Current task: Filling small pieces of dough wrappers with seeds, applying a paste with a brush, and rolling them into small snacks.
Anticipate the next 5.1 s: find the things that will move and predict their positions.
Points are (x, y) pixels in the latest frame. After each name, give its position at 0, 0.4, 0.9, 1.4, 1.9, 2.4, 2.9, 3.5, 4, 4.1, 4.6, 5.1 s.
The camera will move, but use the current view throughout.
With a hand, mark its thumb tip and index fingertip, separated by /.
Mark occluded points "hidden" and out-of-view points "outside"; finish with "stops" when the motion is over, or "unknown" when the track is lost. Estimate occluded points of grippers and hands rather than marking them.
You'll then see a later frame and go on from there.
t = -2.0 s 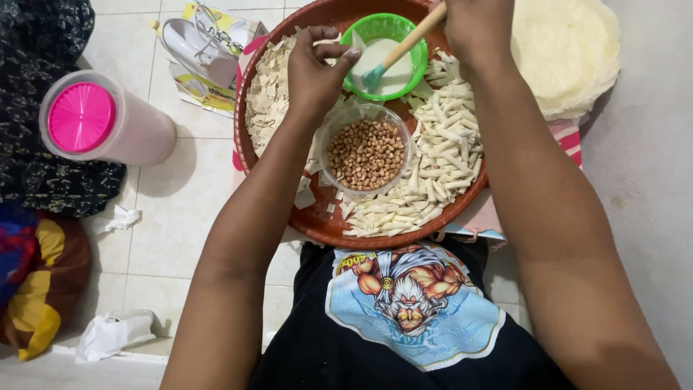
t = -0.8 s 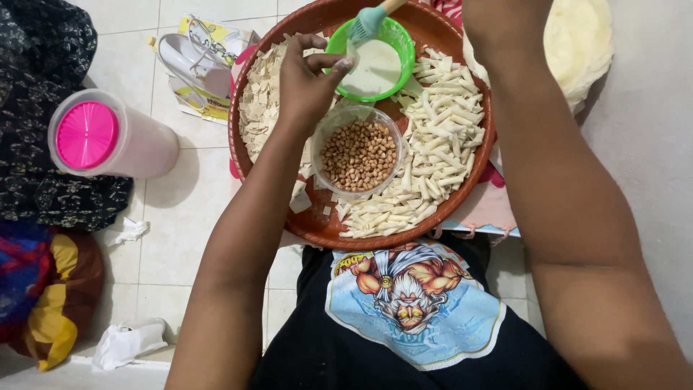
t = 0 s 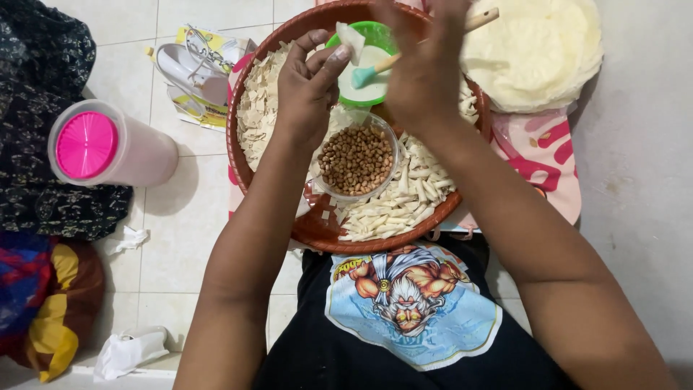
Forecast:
small rolled dough wrapper: (350, 39) (336, 31) (343, 47) (345, 63) (346, 64) (353, 82) (366, 90) hidden hidden hidden hidden hidden
left hand: (339, 57)/(324, 38) (326, 48)/(312, 34) (338, 67)/(322, 51) (348, 79)/(326, 59) (347, 81)/(331, 59) (359, 96)/(362, 82) (382, 106)/(368, 92) (438, 149)/(444, 107) (328, 134)/(320, 111) (288, 146)/(281, 129) (271, 190)/(272, 170) (296, 221)/(275, 211)
right hand: (410, 57)/outside (389, 73)/(353, 46) (381, 92)/(347, 45) (376, 111)/(345, 62) (373, 119)/(347, 65) (380, 114)/(366, 92) (426, 112)/(418, 85) (495, 119)/(502, 98) (494, 149)/(500, 129) (486, 150)/(494, 136) (476, 158)/(481, 145) (474, 158)/(478, 143)

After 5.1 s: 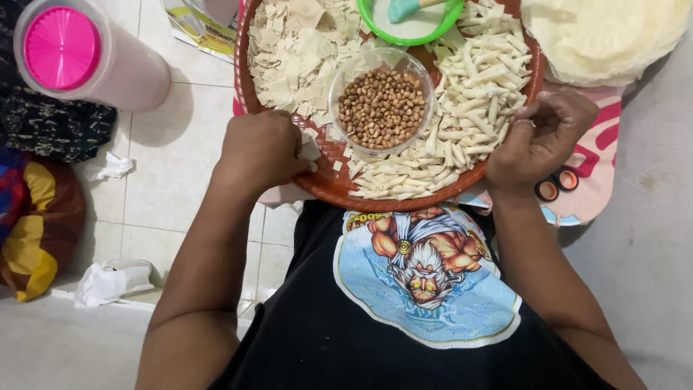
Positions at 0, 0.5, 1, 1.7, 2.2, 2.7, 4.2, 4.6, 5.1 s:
small square dough wrapper: (310, 149) (340, 131) (383, 125) (386, 98) (354, 81) (343, 84) (377, 87) stops
left hand: (305, 165)/(283, 152) (316, 136)/(323, 129) (363, 127)/(367, 119) (354, 100)/(357, 77) (338, 89)/(333, 74) (331, 87)/(332, 79) (369, 110)/(367, 99) (372, 107)/(370, 96) (362, 105)/(364, 95)
right hand: (527, 120)/(541, 103) (465, 121)/(448, 99) (401, 130)/(397, 103) (401, 105)/(402, 98) (386, 110)/(381, 90) (379, 115)/(381, 99) (388, 100)/(382, 91) (390, 102)/(377, 84) (382, 106)/(374, 92)

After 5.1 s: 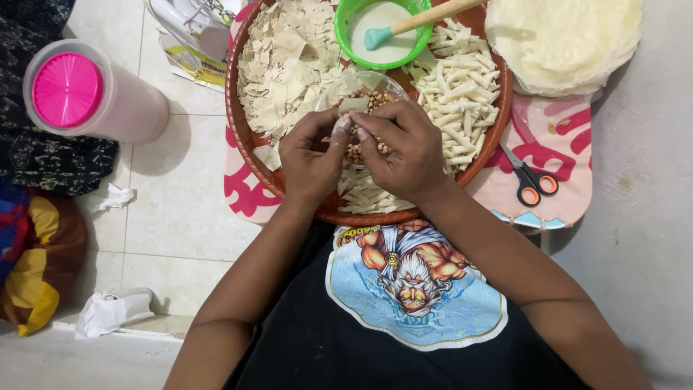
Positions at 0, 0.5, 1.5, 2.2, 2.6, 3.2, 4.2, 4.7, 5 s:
wooden-handled teal silicone brush: (429, 16) (429, 16) (429, 16) (429, 16) (429, 16) (429, 16) outside outside outside
small square dough wrapper: (353, 107) (349, 116) (355, 123) (355, 113) (354, 104) (326, 34) outside stops
left hand: (343, 125)/(345, 116) (343, 128)/(344, 125) (355, 132)/(344, 131) (352, 128)/(345, 121) (354, 114)/(350, 100) (321, 43)/(331, 41) outside stops
right hand: (360, 126)/(351, 114) (362, 121)/(357, 111) (375, 127)/(361, 117) (368, 120)/(358, 103) (364, 115)/(360, 100) (470, 3)/outside outside outside outside

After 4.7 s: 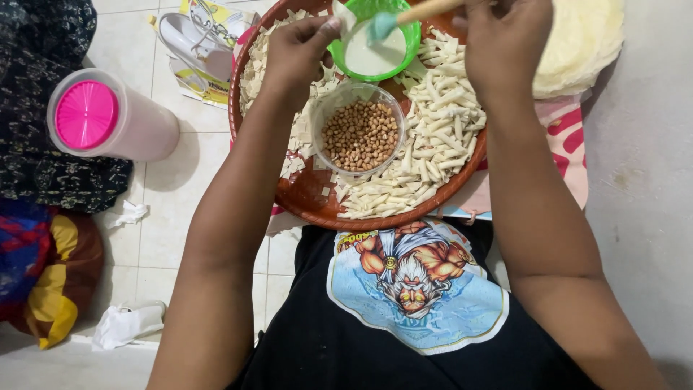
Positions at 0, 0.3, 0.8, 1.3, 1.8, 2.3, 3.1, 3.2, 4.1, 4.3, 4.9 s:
wooden-handled teal silicone brush: (433, 7) (446, 29) (430, 37) stops
small square dough wrapper: (342, 17) (344, 19) (366, 9) (345, 3) (356, 30) (355, 43) (365, 65) (365, 65) (362, 79) (373, 97) (379, 102)
left hand: (336, 27)/(339, 27) (335, 30)/(338, 30) (360, 18)/(364, 14) (336, 6)/(341, 7) (344, 43)/(352, 39) (354, 61)/(357, 55) (362, 81)/(347, 60) (360, 82)/(345, 60) (365, 88)/(334, 65) (369, 104)/(349, 74) (364, 109)/(366, 71)
right hand: outside (473, 17)/outside (404, 55)/outside (376, 38)/(398, 38) (380, 77)/(367, 27) (384, 104)/(361, 43) (388, 116)/(368, 59) (393, 110)/(366, 59) (389, 115)/(370, 78) (394, 118)/(378, 91) (398, 127)/(376, 97)

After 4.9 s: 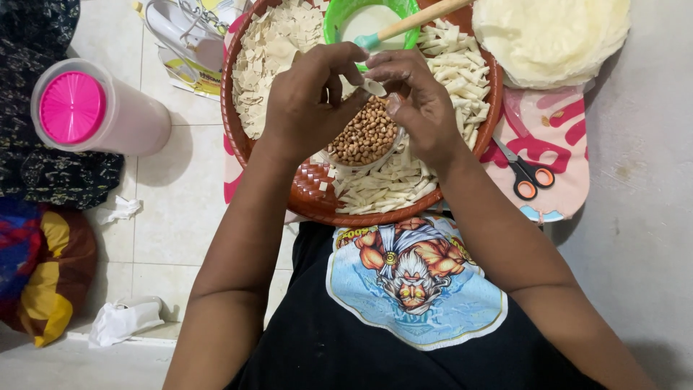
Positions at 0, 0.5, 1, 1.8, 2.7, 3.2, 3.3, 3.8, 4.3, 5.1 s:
small square dough wrapper: (374, 88) (400, 92) hidden hidden hidden hidden hidden hidden hidden hidden
long strip of dough wrapper: hidden hidden hidden hidden (356, 141) (367, 131) (368, 133) (380, 134) (341, 112) (319, 95)
left hand: (358, 95)/(359, 56) (373, 104)/(361, 63) (265, 121)/(252, 101) (253, 139)/(253, 120) (332, 151)/(338, 142) (325, 148)/(330, 146) (324, 151)/(330, 147) (366, 154)/(365, 137) (327, 122)/(336, 118) (319, 117)/(326, 75)
right hand: (394, 114)/(370, 82) (398, 105)/(391, 92) (475, 101)/(470, 71) (444, 104)/(434, 80) (343, 162)/(341, 107) (388, 125)/(378, 109) (391, 130)/(378, 113) (387, 127)/(388, 106) (548, 196)/(552, 183) (539, 200)/(559, 190)

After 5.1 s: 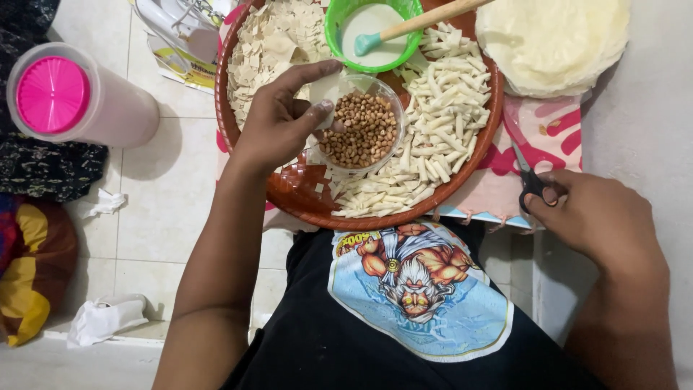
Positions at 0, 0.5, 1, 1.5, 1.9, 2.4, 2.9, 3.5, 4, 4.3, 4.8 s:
black and orange scissors: (527, 177) (501, 183) (429, 171) (418, 164) (495, 156) (520, 152) (514, 156) stops
long strip of dough wrapper: (324, 91) (353, 101) (383, 136) (379, 148) (333, 126) (263, 124) (289, 166) (300, 172) (300, 172) (300, 172) hidden
flat piece of dough wrapper: hidden hidden hidden hidden hidden hidden hidden hidden (277, 97) (295, 97) (329, 94)
left hand: (323, 112)/(333, 71) (355, 128)/(370, 73) (357, 172)/(407, 115) (368, 179)/(414, 125) (326, 150)/(357, 76) (260, 134)/(258, 73) (280, 154)/(276, 148) (258, 104)/(270, 71) (259, 104)/(255, 93) (280, 95)/(283, 92) (308, 105)/(306, 101)
right hand: (533, 205)/(551, 196) (511, 226)/(495, 176) (458, 197)/(426, 168) (445, 193)/(425, 174) (494, 186)/(504, 154) (526, 178)/(544, 167) (516, 180)/(529, 172) (516, 182)/(530, 173) (532, 168)/(545, 175) (395, 139)/(393, 130) (360, 129)/(361, 124)

